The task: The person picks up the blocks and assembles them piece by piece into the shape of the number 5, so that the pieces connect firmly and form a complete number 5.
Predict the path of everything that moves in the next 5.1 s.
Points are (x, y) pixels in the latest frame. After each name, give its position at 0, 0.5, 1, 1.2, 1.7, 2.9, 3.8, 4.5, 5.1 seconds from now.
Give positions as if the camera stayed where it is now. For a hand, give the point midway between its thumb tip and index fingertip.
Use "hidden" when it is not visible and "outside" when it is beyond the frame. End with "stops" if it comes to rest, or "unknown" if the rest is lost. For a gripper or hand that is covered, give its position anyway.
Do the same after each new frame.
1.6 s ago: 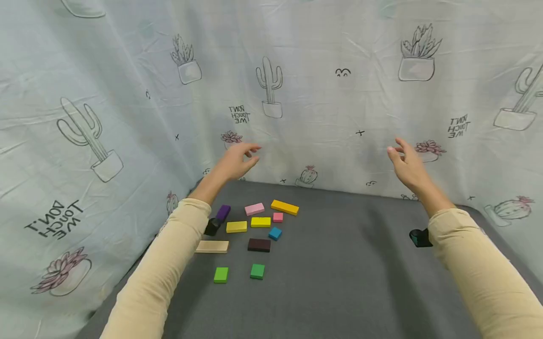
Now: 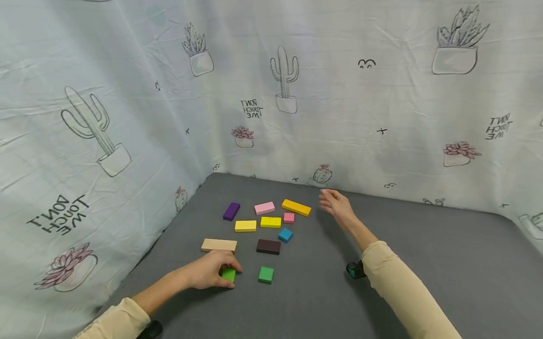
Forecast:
long orange block: (296, 207) (296, 207) (296, 207) (297, 208) (296, 208) (329, 213) (336, 219) (329, 222) (329, 222)
right hand: (322, 191) (307, 194) (309, 198) (305, 205) (302, 211) (333, 214) (337, 220) (342, 203) (326, 191)

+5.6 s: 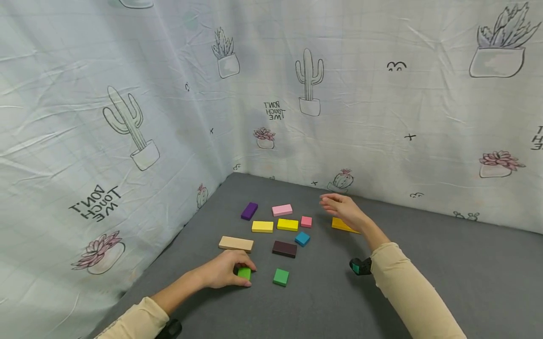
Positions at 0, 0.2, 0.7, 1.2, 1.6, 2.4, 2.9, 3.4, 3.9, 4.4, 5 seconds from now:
small pink square block: (306, 221) (306, 221) (306, 221) (305, 223) (304, 222) (326, 214) (360, 214) (374, 225) (371, 229) stops
right hand: (322, 200) (317, 202) (306, 206) (302, 217) (301, 223) (323, 214) (355, 216) (371, 228) (367, 232) (366, 231) (361, 212)

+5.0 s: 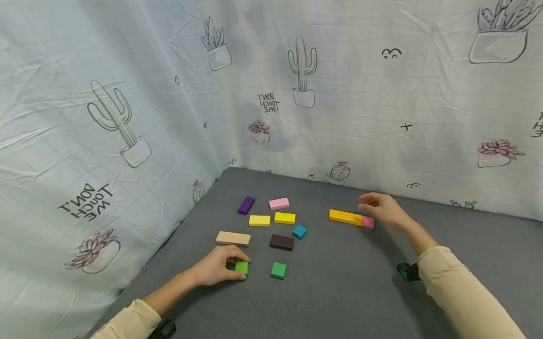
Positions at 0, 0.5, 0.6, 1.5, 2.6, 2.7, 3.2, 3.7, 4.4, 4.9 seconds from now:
dark brown block: (282, 242) (282, 242) (282, 242) (279, 241) (304, 221) (315, 219) (334, 236) (330, 231) stops
right hand: (357, 203) (327, 198) (321, 201) (273, 237) (302, 216) (311, 215) (330, 231) (333, 229) stops

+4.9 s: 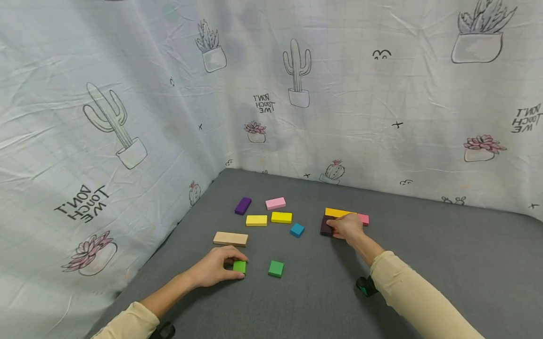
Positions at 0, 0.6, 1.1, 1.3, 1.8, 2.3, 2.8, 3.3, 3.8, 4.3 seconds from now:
bright yellow block: (282, 218) (282, 218) (282, 218) (282, 218) (282, 218) (282, 218) (280, 217) (279, 218) (277, 219) (289, 205)
right hand: (331, 226) (327, 229) (329, 228) (329, 223) (319, 202) (284, 209) (278, 215) (276, 218) (273, 221) (289, 204)

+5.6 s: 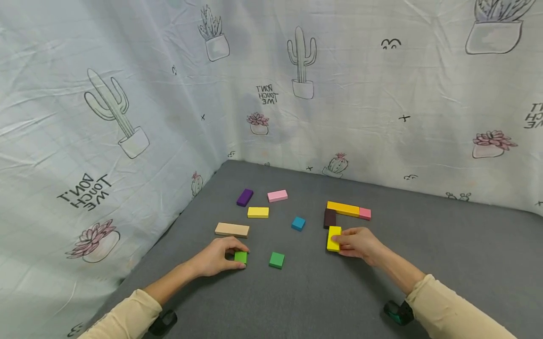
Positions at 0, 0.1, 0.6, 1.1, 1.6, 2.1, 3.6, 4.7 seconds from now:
right hand: (335, 239) (332, 240) (329, 240) (329, 239) (329, 238) (330, 238) (339, 229) (304, 202)

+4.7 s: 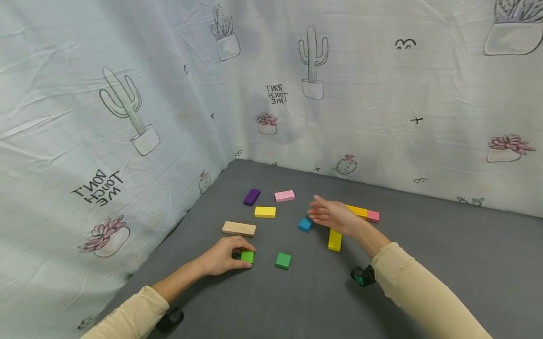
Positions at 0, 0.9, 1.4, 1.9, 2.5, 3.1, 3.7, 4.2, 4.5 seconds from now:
long natural wood block: (239, 229) (239, 229) (239, 229) (239, 229) (240, 230) (267, 215) (306, 207) (334, 221) (355, 232)
right hand: (312, 203) (268, 212) (252, 220) (242, 227) (241, 231) (268, 215) (306, 208) (337, 223) (357, 235)

